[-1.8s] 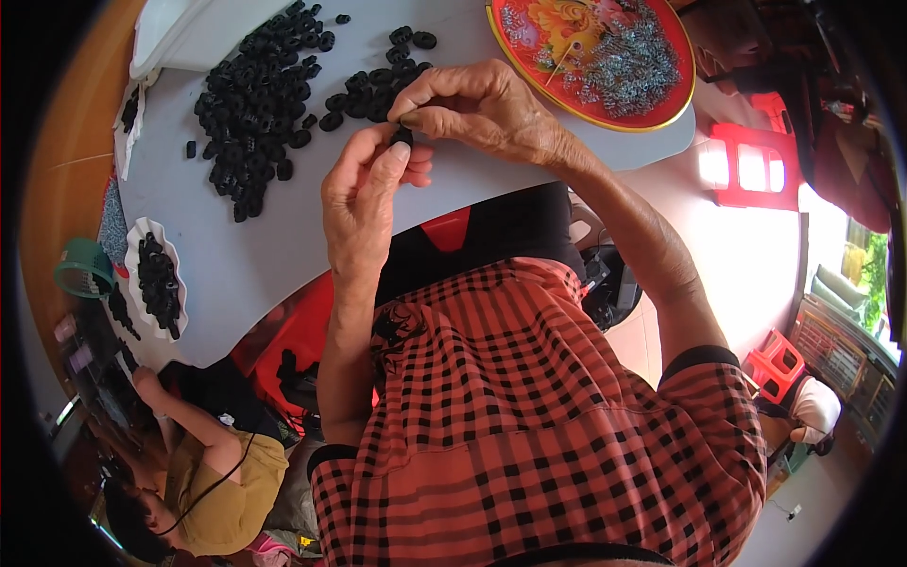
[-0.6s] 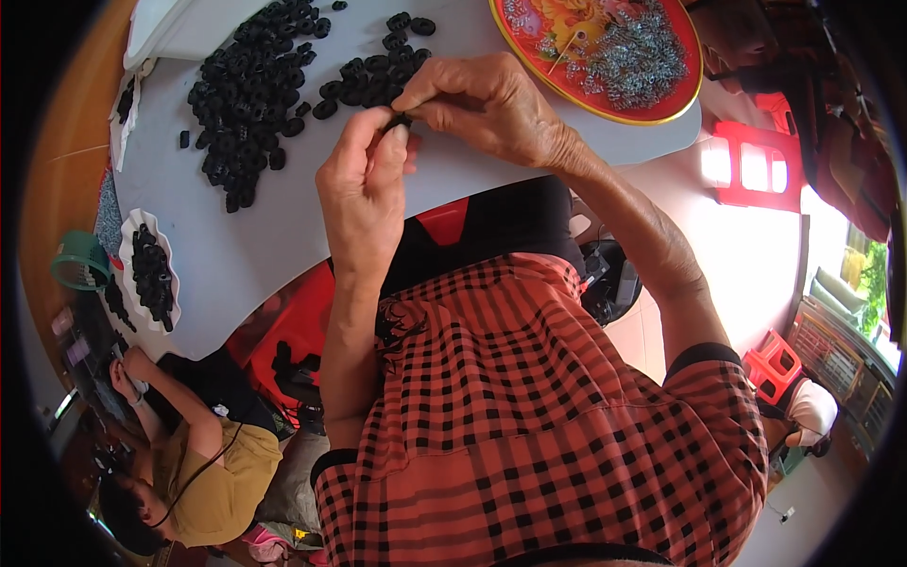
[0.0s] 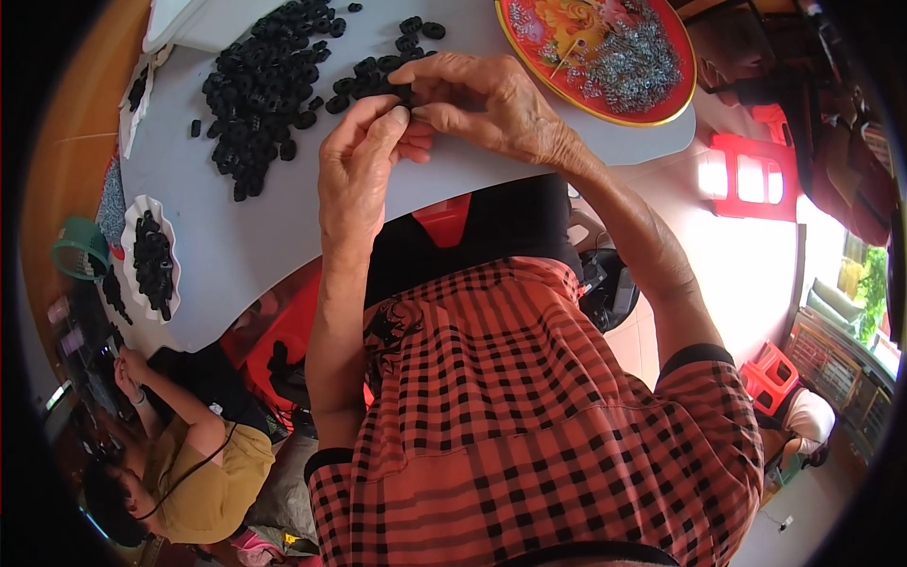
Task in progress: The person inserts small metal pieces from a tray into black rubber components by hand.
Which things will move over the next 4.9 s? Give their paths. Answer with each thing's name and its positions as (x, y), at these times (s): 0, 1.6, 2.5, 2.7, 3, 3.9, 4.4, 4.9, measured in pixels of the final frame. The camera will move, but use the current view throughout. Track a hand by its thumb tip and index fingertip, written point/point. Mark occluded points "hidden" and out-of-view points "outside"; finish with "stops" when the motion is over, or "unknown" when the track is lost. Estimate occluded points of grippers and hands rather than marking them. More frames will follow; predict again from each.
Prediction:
black oval rubber ring: hidden hidden (364, 117) (395, 120) (414, 120) (416, 125) (425, 115) (410, 138)
left hand: (397, 107)/(412, 102) (365, 131)/(403, 140) (363, 120)/(370, 109) (389, 125)/(395, 113) (408, 126)/(414, 107) (410, 129)/(417, 115) (427, 120)/(429, 109) (413, 137)/(421, 126)
right hand: (423, 116)/(406, 84) outside (384, 120)/(381, 106) (451, 79)/(451, 69) outside outside (444, 97)/(441, 94) (414, 127)/(426, 127)

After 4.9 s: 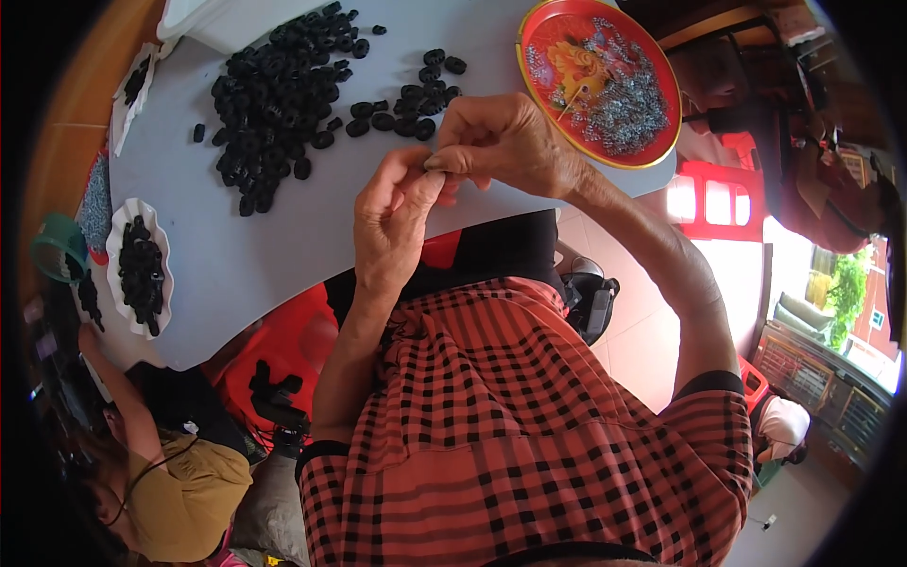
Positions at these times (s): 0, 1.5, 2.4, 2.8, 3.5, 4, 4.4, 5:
black oval rubber ring: (431, 169) (427, 158) (424, 154) (429, 151) (434, 138) (428, 139) hidden hidden
left hand: (436, 169)/(439, 158) (426, 161)/(430, 150) (425, 154)/(432, 151) (432, 158)/(432, 147) (434, 141)/(436, 135) (420, 142)/(434, 138) (422, 139)/(439, 140) (421, 138)/(442, 141)
right hand: (437, 159)/(447, 160) (447, 150)/(432, 138) (440, 150)/(425, 142) (448, 147)/(440, 138) (449, 133)/(436, 123) (425, 171)/(419, 117) (425, 171)/(423, 123) (434, 170)/(432, 126)

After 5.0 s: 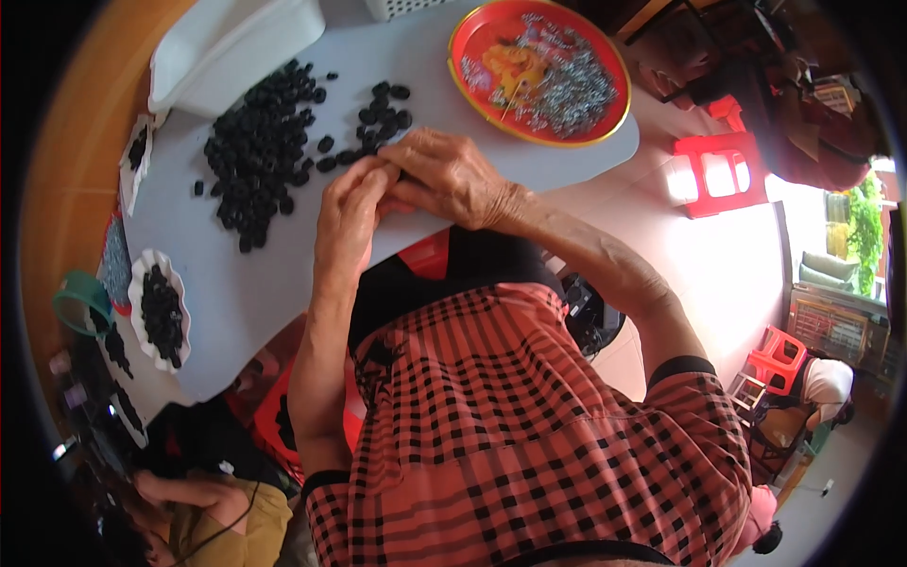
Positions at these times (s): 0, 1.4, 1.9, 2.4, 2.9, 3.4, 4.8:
left hand: (379, 167)/(401, 165) (340, 183)/(358, 174) (341, 180)/(359, 173) (337, 184)/(352, 172) stops
right hand: (396, 192)/(385, 153) (351, 136)/(337, 129) (373, 138)/(359, 127) (349, 143)/(350, 137) (460, 59)/(456, 47) (512, 49)/(506, 36) (497, 49)/(493, 38)

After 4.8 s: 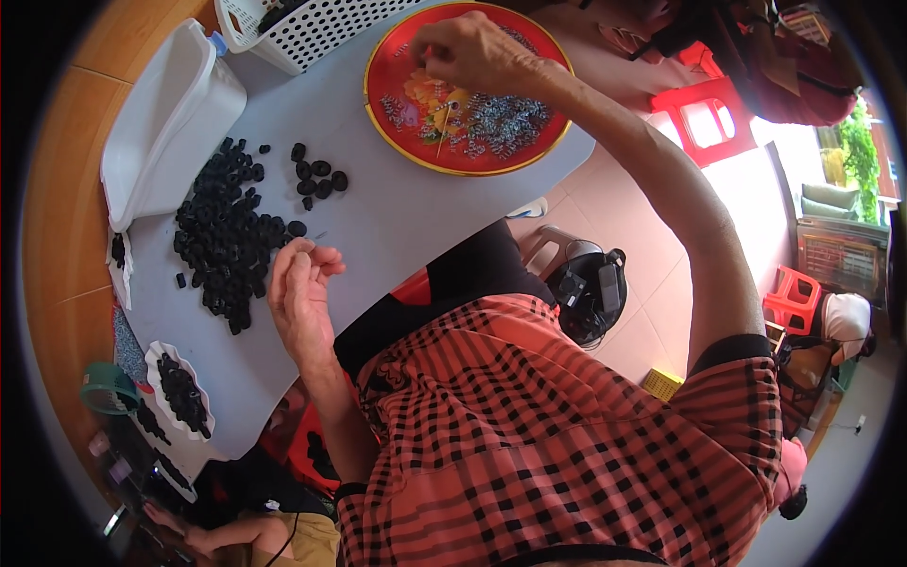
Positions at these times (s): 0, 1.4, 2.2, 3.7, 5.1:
black oval rubber ring: hidden hidden (277, 197) (359, 225) (343, 255)
left hand: (297, 257)/(310, 238) (281, 226)/(282, 214) (274, 203)/(280, 192) (357, 234)/(377, 222) (337, 265)/(356, 248)
right hand: (421, 65)/(414, 54) (375, 233)/(361, 231) (370, 233)/(359, 225) (370, 220)/(362, 214) (329, 190)/(322, 189)

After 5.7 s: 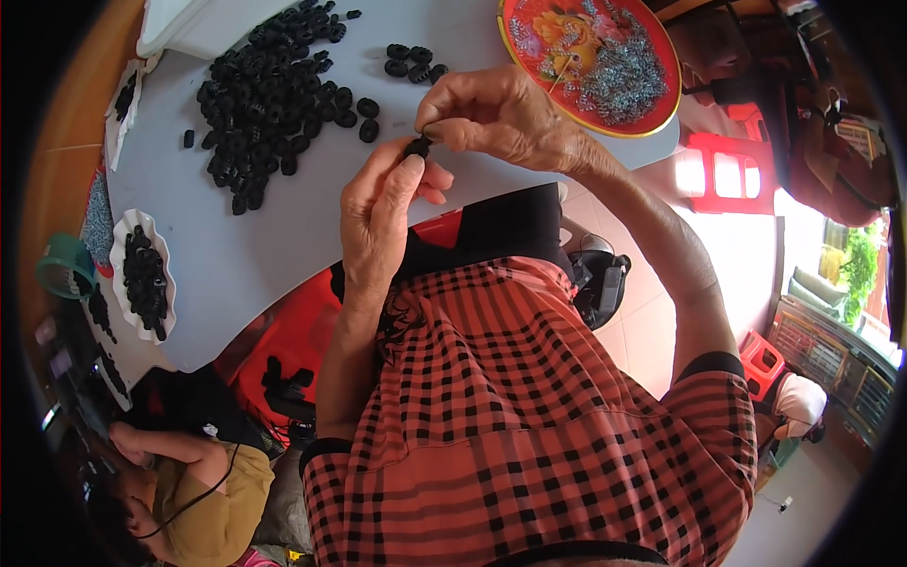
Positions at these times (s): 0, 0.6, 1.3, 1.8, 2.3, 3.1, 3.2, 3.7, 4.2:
black oval rubber ring: (415, 150) (415, 145) (417, 129) (418, 120) (424, 126) (421, 138) (420, 135) (422, 125) (428, 125)
left hand: (410, 155)/(432, 147) (412, 146)/(431, 140) (423, 131)/(423, 129) (399, 124)/(422, 123) (402, 127)/(424, 121) (424, 143)/(427, 152) (423, 140)/(428, 149) (409, 129)/(426, 131) (414, 122)/(444, 141)
right hand: (433, 140)/(424, 129) (435, 140)/(419, 135) (444, 127)/(428, 115) (413, 166)/(407, 104) (422, 157)/(421, 108) (439, 135)/(425, 122) (436, 141)/(423, 116) (417, 160)/(414, 106) (423, 154)/(420, 109)

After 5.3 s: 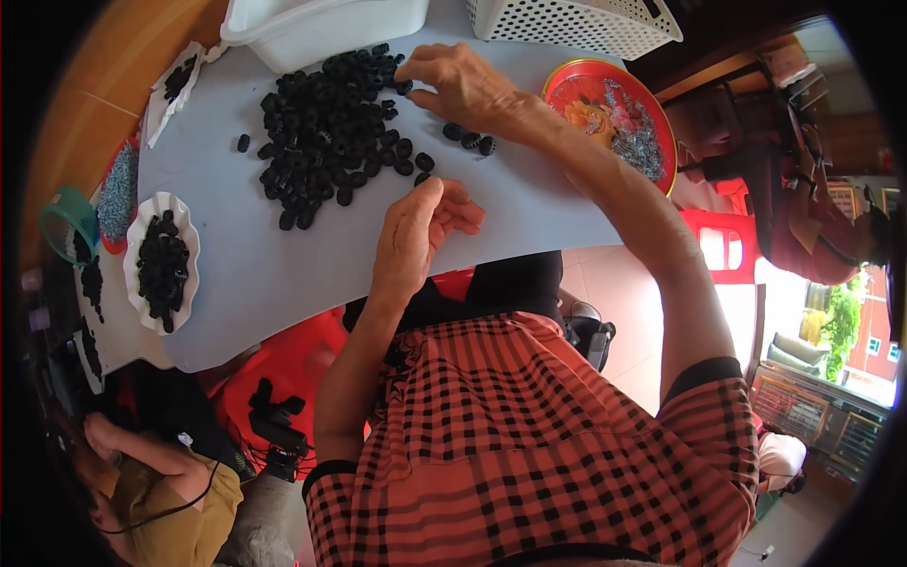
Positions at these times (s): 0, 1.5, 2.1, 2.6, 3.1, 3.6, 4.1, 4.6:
black oval rubber ring: (404, 86) (492, 168) (481, 171) (474, 187) (473, 185) (447, 191) (442, 189) (458, 195)
small black plug: (414, 74) (414, 74) (414, 74) (414, 74) (414, 74) (414, 74) (424, 104) (464, 189)
small metal spring: hidden hidden (512, 101) (473, 180) hidden hidden hidden hidden
left hand: (429, 179)/(466, 199) (488, 173)/(489, 158) (477, 177)/(480, 163) (468, 189)/(477, 181) (468, 188)/(477, 180) (445, 192)/(457, 188) (436, 193)/(450, 183) (454, 194)/(465, 190)
right hand: (413, 92)/(401, 77) (542, 86)/(537, 78) (522, 104)/(519, 92) (487, 177)/(471, 167) (487, 174)/(478, 163) (439, 110)/(434, 103) (429, 103)/(418, 104) (469, 187)/(458, 184)

